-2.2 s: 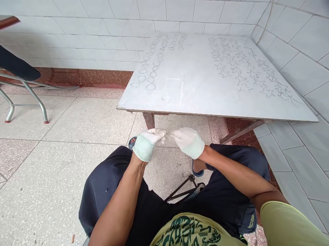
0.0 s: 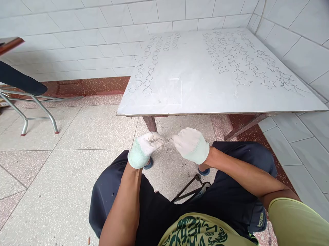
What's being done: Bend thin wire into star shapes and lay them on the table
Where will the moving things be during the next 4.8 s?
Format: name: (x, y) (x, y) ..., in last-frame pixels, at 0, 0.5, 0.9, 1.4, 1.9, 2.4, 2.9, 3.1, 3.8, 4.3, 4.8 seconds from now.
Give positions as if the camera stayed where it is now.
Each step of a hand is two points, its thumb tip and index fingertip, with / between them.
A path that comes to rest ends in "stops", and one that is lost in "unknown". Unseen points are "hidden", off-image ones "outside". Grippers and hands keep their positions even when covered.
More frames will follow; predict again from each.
thin wire star: (164, 138) (166, 136) (167, 138) (166, 135) (167, 135) (168, 132) (166, 130) (166, 130) (167, 133) (167, 132) (166, 129)
left hand: (162, 141)/(163, 142) (167, 143)/(166, 143) (170, 144)/(167, 145) (165, 138)/(163, 143) (168, 140)/(165, 142) (169, 134)/(167, 138) (167, 133)/(166, 135) (168, 133)/(166, 136) (171, 137)/(169, 139) (170, 135)/(168, 139) (171, 133)/(170, 136)
right hand: (171, 140)/(176, 143) (173, 138)/(176, 141) (169, 136)/(176, 142) (170, 131)/(173, 128) (174, 134)/(172, 134) (177, 130)/(176, 132) (171, 132)/(177, 132) (170, 133)/(171, 127) (171, 134)/(169, 136) (170, 133)/(170, 135) (174, 129)/(174, 136)

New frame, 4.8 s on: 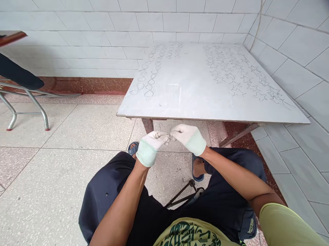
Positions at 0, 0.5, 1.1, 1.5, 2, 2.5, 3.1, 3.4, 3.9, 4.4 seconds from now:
thin wire star: (166, 132) (174, 94) (178, 82) (180, 87) (182, 83) (183, 90) (179, 93) stops
left hand: (170, 136)/(168, 139) (181, 98)/(173, 111) (182, 87)/(176, 98) (185, 93)/(178, 102) (191, 90)/(184, 99) (185, 98)/(181, 106) (182, 99)/(180, 105) (181, 98)/(179, 107) stops
right hand: (172, 132)/(172, 138) (179, 101)/(178, 108) (183, 89)/(184, 94) (185, 97)/(181, 99) (187, 94)/(190, 105) (187, 96)/(189, 108) (182, 98)/(179, 107) (183, 98)/(182, 104) (184, 100)/(187, 107) (189, 95)/(185, 100)

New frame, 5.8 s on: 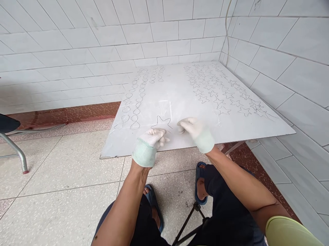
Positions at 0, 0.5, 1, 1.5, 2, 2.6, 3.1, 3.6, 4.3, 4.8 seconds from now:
thin wire star: (163, 124) (167, 127) (169, 126) (168, 129) (165, 133) (164, 137) (166, 134) (165, 133) (165, 141) (166, 140)
left hand: (168, 131)/(163, 140) (172, 135)/(171, 142) (171, 133)/(172, 139) (174, 133)/(170, 150) (173, 142)/(166, 149) (169, 146)/(163, 149) (169, 143)/(164, 147) (169, 140)/(163, 148) (168, 135)/(167, 139) (167, 133)/(164, 143)
right hand: (178, 122)/(177, 128) (173, 135)/(172, 138) (173, 130)/(175, 141) (172, 136)/(174, 140) (175, 141)/(175, 144) (171, 132)/(169, 136) (171, 135)/(173, 142) (169, 135)/(173, 144) (168, 143)/(171, 148) (168, 141)/(173, 146)

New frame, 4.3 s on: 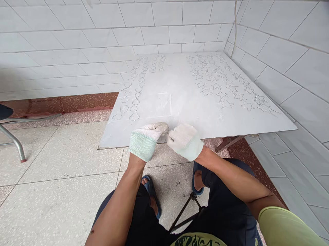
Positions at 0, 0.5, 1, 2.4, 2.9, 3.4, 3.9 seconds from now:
thin wire star: (166, 133) (166, 132) (166, 134) (169, 123) (166, 128) (162, 130) (165, 131)
left hand: (168, 126)/(167, 131) (168, 124)/(165, 135) (170, 129)/(165, 135) (164, 126)/(164, 129) (170, 141)/(169, 141) (163, 140)/(162, 137) (165, 141)/(164, 137)
right hand: (168, 135)/(171, 140) (168, 133)/(173, 138) (164, 133)/(172, 140) (175, 129)/(178, 136) (173, 138)/(172, 139) (177, 121)/(177, 131) (168, 130)/(172, 136)

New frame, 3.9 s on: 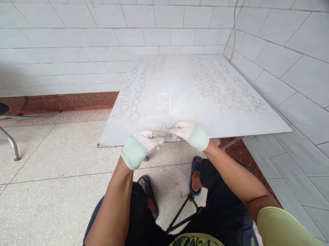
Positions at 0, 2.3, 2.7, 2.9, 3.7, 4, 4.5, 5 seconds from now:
thin wire star: (164, 131) hidden hidden hidden (209, 101) stops
thin wire piece: (162, 66) (162, 66) (162, 66) (157, 73) (169, 118) (167, 128) (154, 125) (156, 128)
left hand: (165, 140)/(164, 136) (171, 138)/(174, 140) (167, 144)/(172, 142) (164, 145)/(169, 142) (152, 119)/(142, 112) (162, 120)/(159, 114) (149, 118)/(148, 116) (148, 124)/(147, 118)
right hand: (167, 130)/(171, 136) (179, 91)/(180, 93) (159, 75)/(162, 73) (154, 76)/(159, 74) (164, 142)/(171, 130) (169, 141)/(169, 136) (161, 124)/(160, 127) (166, 127)/(166, 133)

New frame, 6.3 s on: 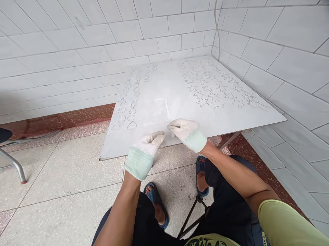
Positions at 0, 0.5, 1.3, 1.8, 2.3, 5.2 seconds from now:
thin wire piece: (164, 128) (161, 125) (138, 159) (151, 153) (151, 146) (153, 147)
left hand: (162, 136)/(161, 133) (172, 143)/(171, 145) (103, 139)/(103, 144) (150, 171)/(144, 162) (146, 144)/(147, 142) unknown
right hand: (170, 127)/(166, 131) (169, 123)/(166, 123) (154, 158)/(151, 168) (167, 146)/(171, 156) (159, 140)/(152, 130) (157, 144)/(152, 142)

